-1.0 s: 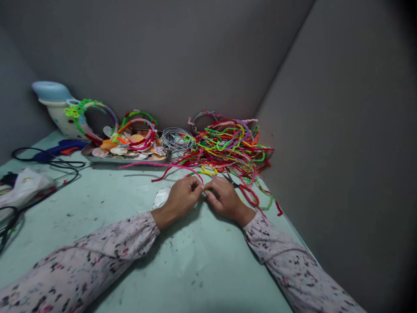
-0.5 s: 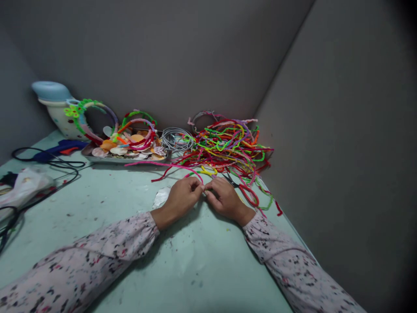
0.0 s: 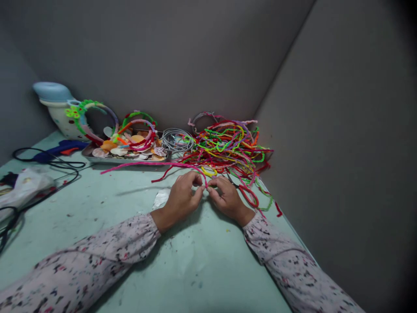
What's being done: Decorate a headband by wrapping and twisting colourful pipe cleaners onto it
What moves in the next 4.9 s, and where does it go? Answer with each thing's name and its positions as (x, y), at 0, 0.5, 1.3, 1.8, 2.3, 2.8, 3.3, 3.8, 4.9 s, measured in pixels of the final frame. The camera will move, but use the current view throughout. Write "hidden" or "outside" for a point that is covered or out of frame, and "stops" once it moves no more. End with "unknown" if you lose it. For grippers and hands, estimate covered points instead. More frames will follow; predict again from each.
pink pipe cleaner: (160, 163) (159, 162) (165, 174) (165, 173) (168, 173) (167, 169) stops

